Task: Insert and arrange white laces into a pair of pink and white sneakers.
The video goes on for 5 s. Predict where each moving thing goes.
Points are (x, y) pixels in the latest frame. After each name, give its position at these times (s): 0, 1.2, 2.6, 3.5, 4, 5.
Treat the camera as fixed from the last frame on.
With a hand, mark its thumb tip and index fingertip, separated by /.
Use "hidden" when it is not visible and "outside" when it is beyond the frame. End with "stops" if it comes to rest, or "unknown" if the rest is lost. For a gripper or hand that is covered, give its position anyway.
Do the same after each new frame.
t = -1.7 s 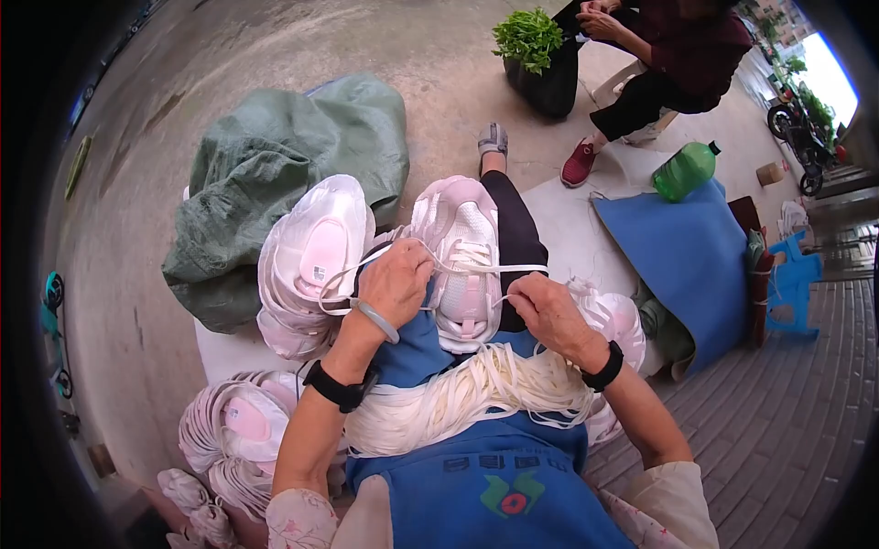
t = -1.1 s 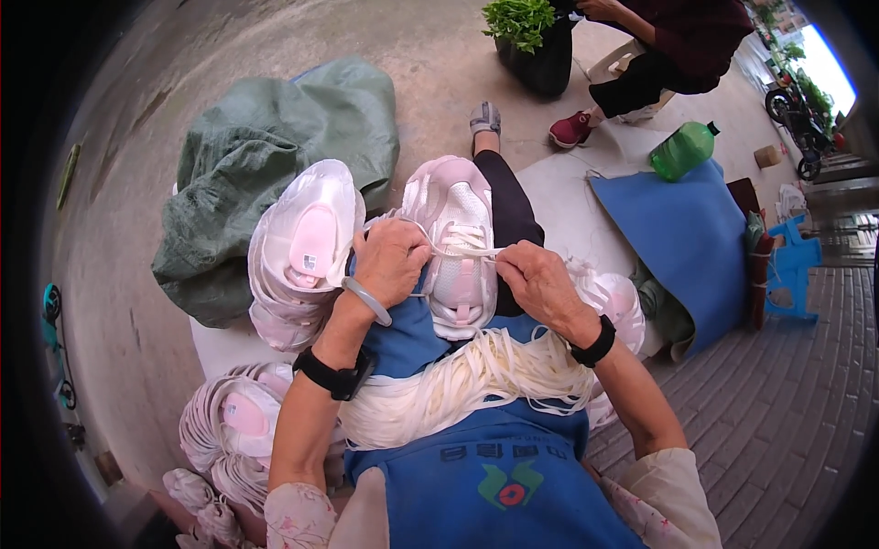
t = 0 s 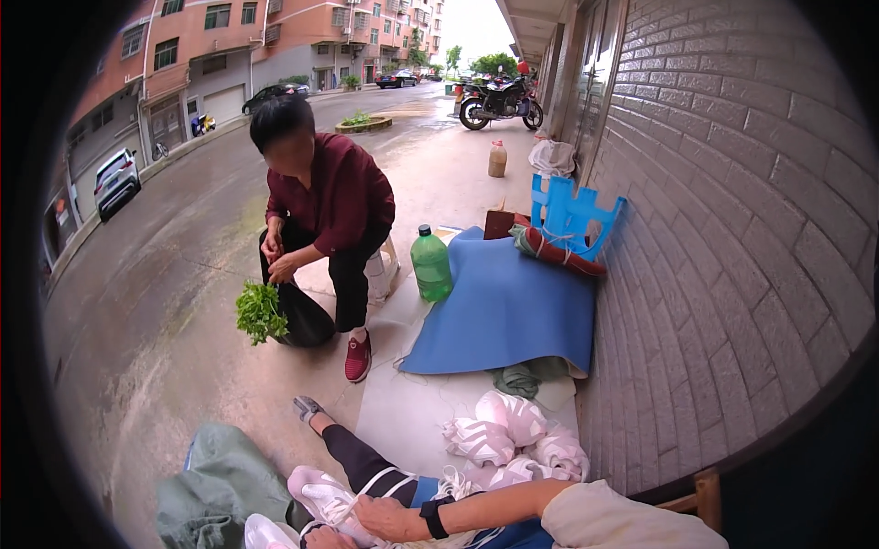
pink and white sneaker upper: (334, 505) (318, 494) (341, 508) (341, 512) stops
white shoelace: (346, 509) (363, 488) (360, 496) (353, 499) (348, 513) (350, 510)
left hand: (346, 535)/(339, 538) (335, 526)/(326, 521) (349, 520)/(344, 520) (361, 526)/(366, 526) (351, 530)/(361, 530) (348, 529)/(357, 528)
right hand: (363, 521)/(366, 512) (341, 526)/(342, 521) (345, 514)/(346, 512) (352, 529)/(345, 525) (355, 515)/(338, 491) (369, 511)/(352, 499)

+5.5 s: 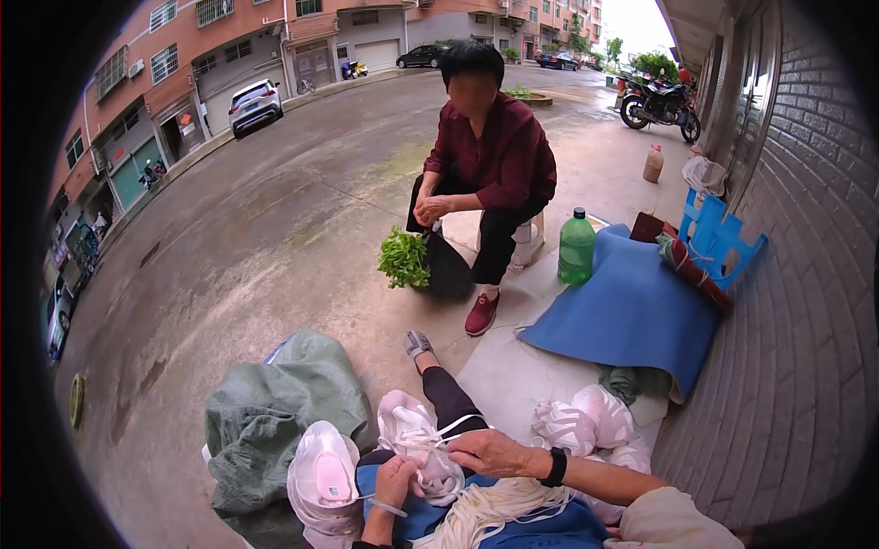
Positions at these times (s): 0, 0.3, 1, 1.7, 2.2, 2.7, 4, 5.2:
white shoelace: (427, 442) (427, 445) (426, 440) (419, 437) (413, 439) (412, 444) (420, 451) (414, 457)
left hand: (413, 462)/(421, 465) (412, 465)/(420, 468) (408, 460)/(415, 463) (450, 479)/(463, 480) (448, 476)/(469, 472) (254, 522)/(269, 519) (409, 472)/(400, 469) (393, 490)/(389, 487)
right hand: (452, 456)/(449, 451) (456, 460)/(451, 454) (430, 187)/(411, 148) (464, 489)/(447, 478) (460, 491)/(447, 479) (609, 365)/(607, 383) (438, 443)/(437, 437) (432, 466)/(424, 451)

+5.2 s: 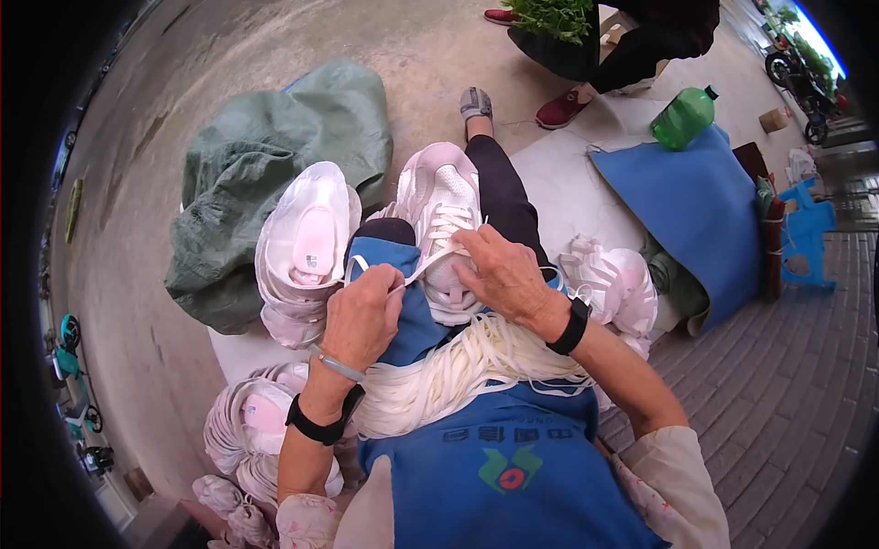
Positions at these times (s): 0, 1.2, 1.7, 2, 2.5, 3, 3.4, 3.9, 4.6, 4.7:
pink and white sneaker upper: (448, 233) (451, 223) (459, 235) (463, 247) (460, 253) (450, 235) (449, 230) stops
white shoelace: (442, 247) (443, 235) (444, 242) (459, 253) (461, 253) (451, 240) (448, 233) stops
left hand: (395, 287)/(392, 282) (422, 268)/(432, 287) (313, 275)/(330, 290) (185, 306)/(198, 311) (128, 350)/(130, 335) (428, 319)/(432, 303) (437, 294)/(442, 283) (447, 277)/(452, 285) (438, 274)/(447, 287) (438, 275)/(446, 287)
right hand: (460, 267)/(458, 241) (460, 282)/(469, 270) (491, 244)/(490, 252) (660, 192)/(640, 199) (777, 179)/(766, 166) (516, 247)/(509, 243) (476, 249)/(477, 248) (481, 248)/(483, 246) (469, 252)/(469, 254) (468, 250)/(467, 247)

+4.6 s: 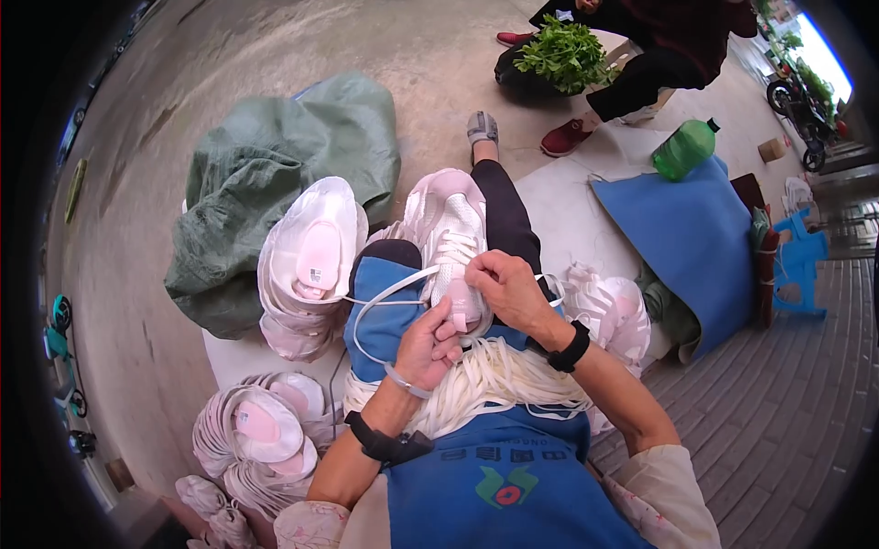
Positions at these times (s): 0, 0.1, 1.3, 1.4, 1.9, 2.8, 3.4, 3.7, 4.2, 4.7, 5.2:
pink and white sneaker upper: (453, 250) (453, 250) (456, 236) (452, 240) (466, 251) (453, 259) (446, 268) (447, 279) (452, 255) (461, 243) (452, 262)
white shoelace: (450, 258) (449, 257) (442, 260) (431, 272) (465, 258) (423, 286) (445, 275) (447, 282) (462, 295) (465, 250) (442, 277)
left hand: (441, 298)/(449, 310) (441, 298)/(448, 311) (452, 287)/(458, 304) (446, 300)/(448, 315) (411, 314)/(426, 327) (354, 351)/(367, 369) (218, 293)/(228, 300) (145, 305)/(151, 286) (433, 284)/(457, 299) (448, 281)/(471, 306) (343, 321)/(336, 296)
right hand: (473, 277)/(473, 280) (472, 276)/(471, 273) (458, 267)/(460, 260) (452, 274)/(453, 271) (393, 415)/(406, 407) (442, 270)/(445, 260) (533, 181)/(513, 200) (718, 157)/(645, 147) (500, 246)/(444, 286) (501, 259)/(454, 286) (473, 304)/(465, 316)

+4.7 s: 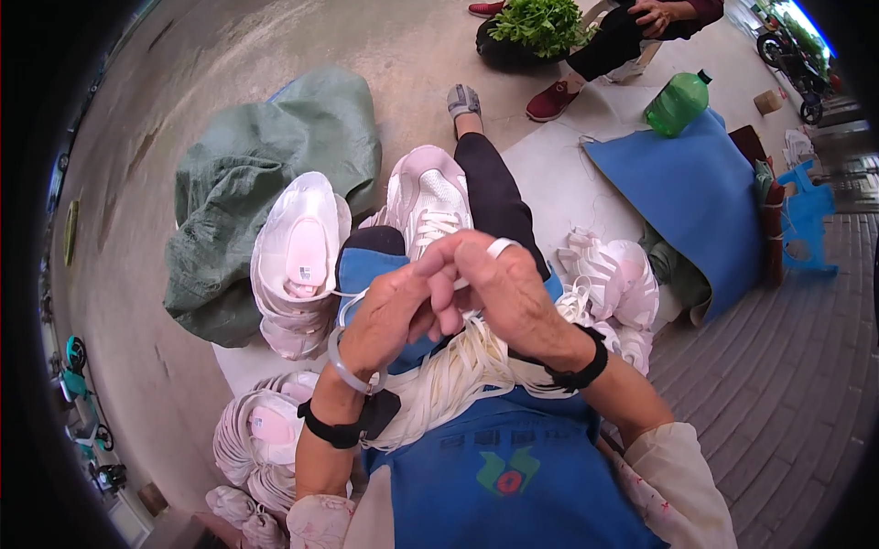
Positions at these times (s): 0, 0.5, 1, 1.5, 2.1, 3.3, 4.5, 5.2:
pink and white sneaker upper: (434, 224) (434, 244) (439, 238) stops
white shoelace: (438, 231) (425, 260) (427, 256) (433, 249) (439, 235) (441, 231) (442, 232) (442, 239)
left hand: (425, 265)/(455, 288) (330, 317)/(322, 292) (454, 312)/(456, 314) (427, 286)/(424, 292) (425, 260)/(419, 258) (426, 254)/(424, 254) (424, 259)/(418, 259) (433, 258)/(429, 250)
right hand: (473, 237)/(430, 270) (460, 286)/(454, 298) (461, 298)/(457, 307) (476, 315)/(475, 328) (489, 303)/(472, 305) (477, 275)/(455, 296) (459, 299)/(457, 329) (460, 298)/(458, 329)

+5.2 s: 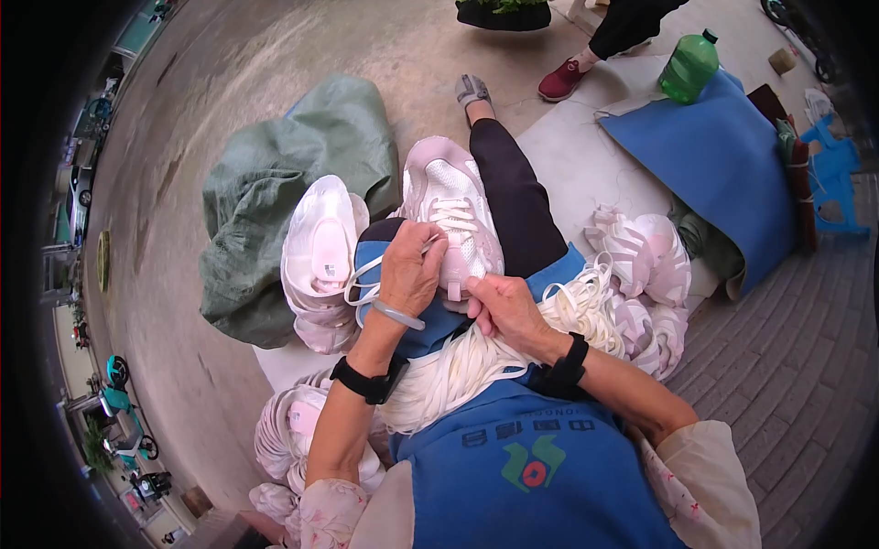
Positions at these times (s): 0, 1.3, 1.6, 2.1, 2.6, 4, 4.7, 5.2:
pink and white sneaker upper: (453, 222) (448, 205) (445, 207) (447, 205) (440, 213) (452, 210) (452, 215) (453, 219)
white shoelace: (449, 221) (432, 234) (431, 234) (432, 233) (431, 232) (457, 225) stops
left hand: (443, 241)/(438, 234) (455, 229)/(468, 236) (458, 230)/(466, 233) (449, 223)/(461, 230) (440, 240)/(452, 239) (425, 254)/(422, 245) (405, 241)/(402, 244) (420, 264)/(417, 263)
right hand: (474, 278)/(475, 309) (474, 232)/(475, 228) (472, 235)/(474, 231) (470, 236)/(474, 231) (462, 236)/(465, 236) (543, 217)/(538, 210) (500, 251)/(508, 248) (484, 256)/(494, 235)

